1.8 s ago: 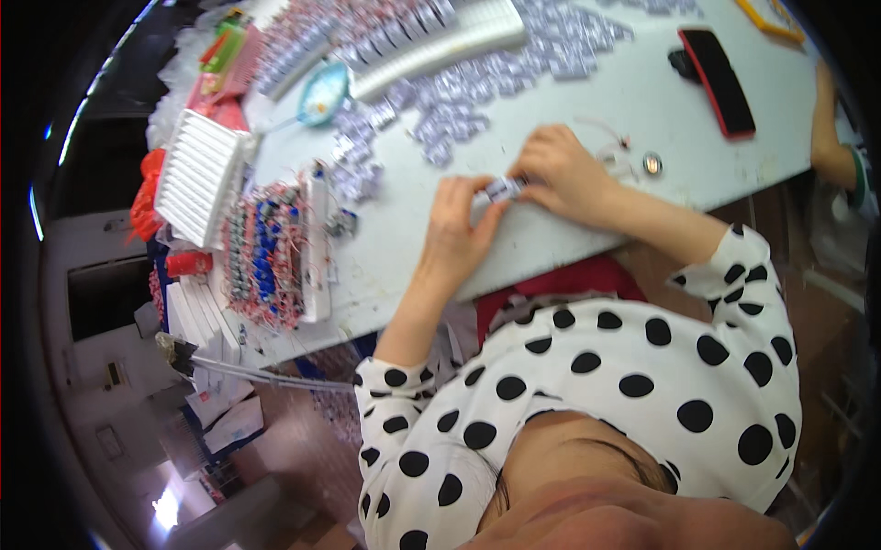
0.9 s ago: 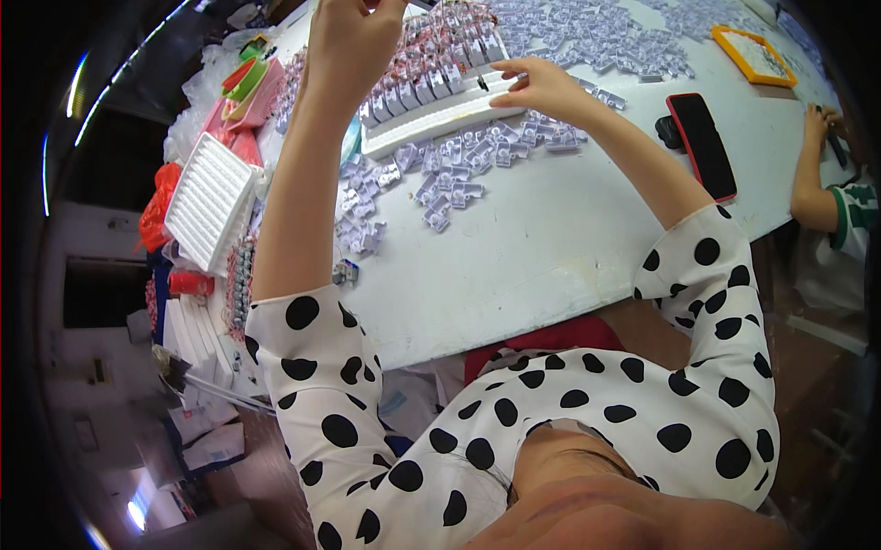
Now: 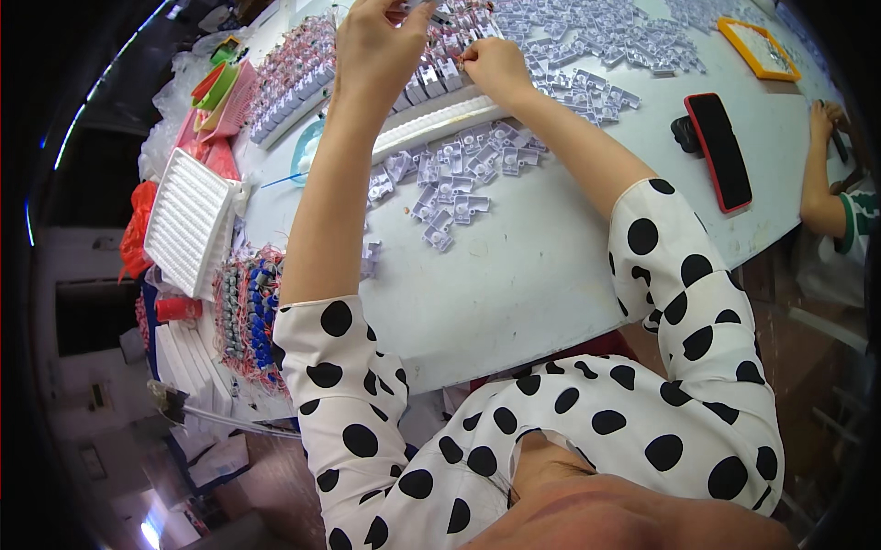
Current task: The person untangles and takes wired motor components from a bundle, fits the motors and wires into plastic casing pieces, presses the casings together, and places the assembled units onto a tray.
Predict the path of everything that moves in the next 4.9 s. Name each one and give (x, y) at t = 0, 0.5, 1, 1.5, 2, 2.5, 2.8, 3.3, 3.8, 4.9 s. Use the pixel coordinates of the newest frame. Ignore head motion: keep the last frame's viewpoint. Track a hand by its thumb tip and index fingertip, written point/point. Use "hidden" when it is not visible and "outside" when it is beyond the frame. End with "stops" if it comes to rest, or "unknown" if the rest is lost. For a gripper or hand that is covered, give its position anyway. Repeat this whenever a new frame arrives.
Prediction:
assembled lavender casing with wired motor: (417, 8) (404, 21) outside (466, 55) (472, 46) (447, 57) (455, 58) (448, 51) (444, 62) hidden
left hand: (421, 10)/outside (404, 25)/(389, 17) (414, 3)/outside (484, 60)/(472, 44) (473, 61)/(458, 57) (471, 62)/(456, 56) (476, 63)/(455, 57) (454, 64)/(436, 58) (444, 52)/(426, 49) (423, 336)/(416, 319)
right hand: (462, 62)/(459, 57) (466, 64)/(462, 59) (460, 32)/(454, 38) (441, 30)/(453, 42) (451, 30)/(453, 25) (442, 52)/(421, 36) (444, 37)/(425, 24) (466, 39)/(448, 27) (620, 215)/(610, 197) (487, 210)/(481, 193)

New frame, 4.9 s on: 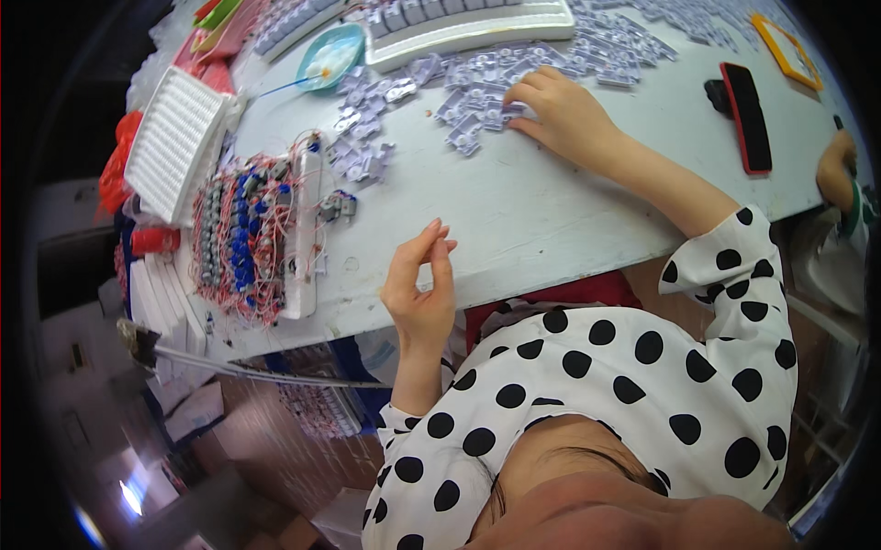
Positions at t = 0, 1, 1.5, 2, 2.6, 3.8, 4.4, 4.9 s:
grey and blue motor with wires and speaker: hidden hidden hidden (272, 207) (266, 191) (276, 185) (330, 207) (330, 214)
lavender plastic casing half: (513, 110) (560, 200) stops
left hand: (435, 245)/(430, 223) (313, 239)/(304, 235) (285, 242)/(288, 231) (269, 232)/(272, 224) (290, 239)/(281, 241) (305, 267)/(300, 259) (391, 325)/(375, 318) (417, 312)/(408, 304)
right hand: (513, 124)/(509, 106) (606, 209)/(593, 180) (537, 233)/(501, 220) (308, 209)/(301, 204) (277, 191)/(279, 186) (305, 205)/(294, 205) (356, 196)/(328, 195) (351, 201)/(335, 199)

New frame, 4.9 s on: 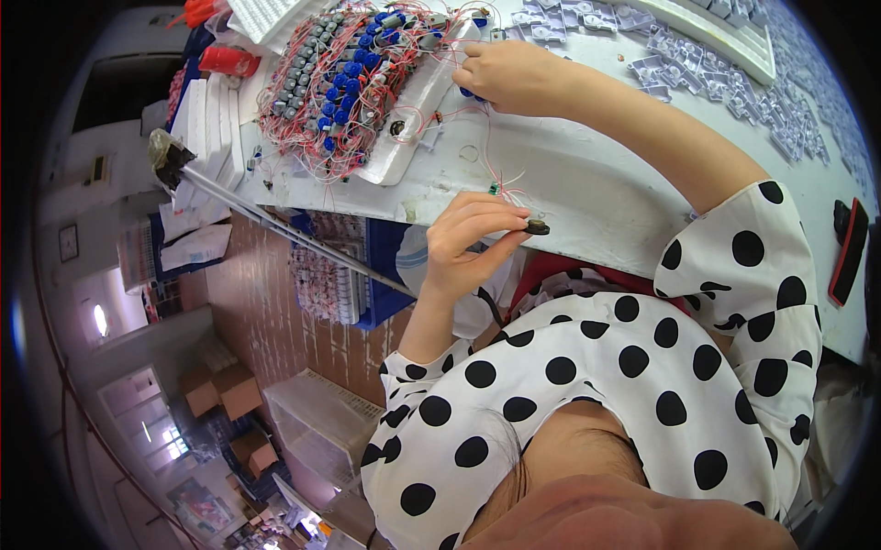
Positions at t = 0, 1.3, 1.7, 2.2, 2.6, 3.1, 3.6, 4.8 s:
grey and blue motor with wires and speaker: (469, 91) (700, 237) (701, 244) (709, 223) (701, 206) (702, 207) (700, 204) (722, 215)
lavender plastic casing half: (704, 207) (704, 207) (704, 207) (704, 207) (687, 210) (692, 213) (692, 211) (722, 229)
lavender plastic casing cover: hidden hidden hidden hidden hidden (567, 54) (534, 40) (701, 196)
left hand: (517, 233)/(519, 220) (682, 246)/(711, 221) (682, 248)/(709, 238) (681, 235)/(704, 199) (673, 225)/(693, 194) (660, 180)/(679, 149) (546, 40)/(529, 27) (668, 216)/(692, 194)
right hand: (488, 92)/(474, 82) (701, 249)/(707, 214) (704, 257)/(704, 234) (719, 243)/(714, 218) (713, 226)/(715, 207) (712, 225)/(719, 220) (710, 229)/(710, 213) (727, 218)/(732, 192)

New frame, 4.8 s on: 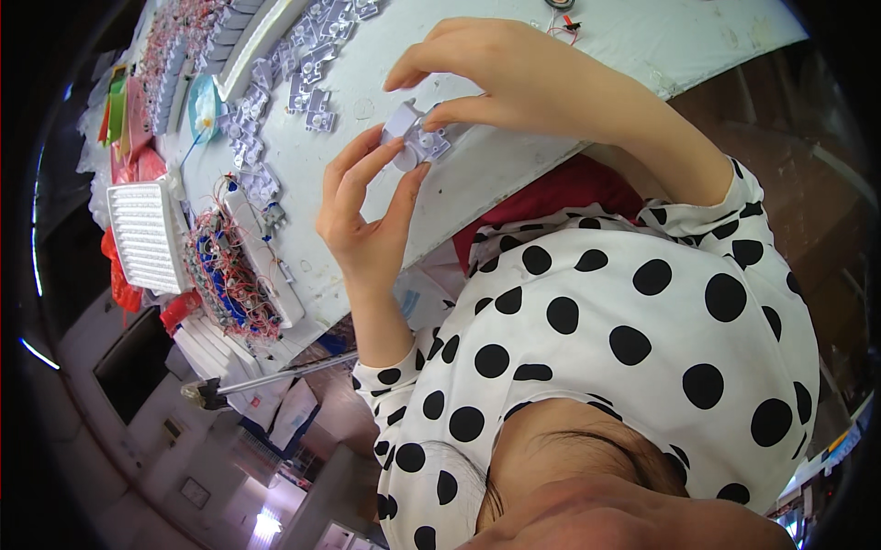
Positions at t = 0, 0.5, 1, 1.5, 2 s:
lavender plastic casing cover: (401, 135) (411, 144) (407, 149) stops
left hand: (421, 168)/(398, 140) (429, 174)/(389, 143) (428, 179)/(387, 149) (421, 186)/(382, 154) (417, 178)/(385, 152)
right hand: (442, 114)/(413, 91) (479, 111)/(473, 101) stops

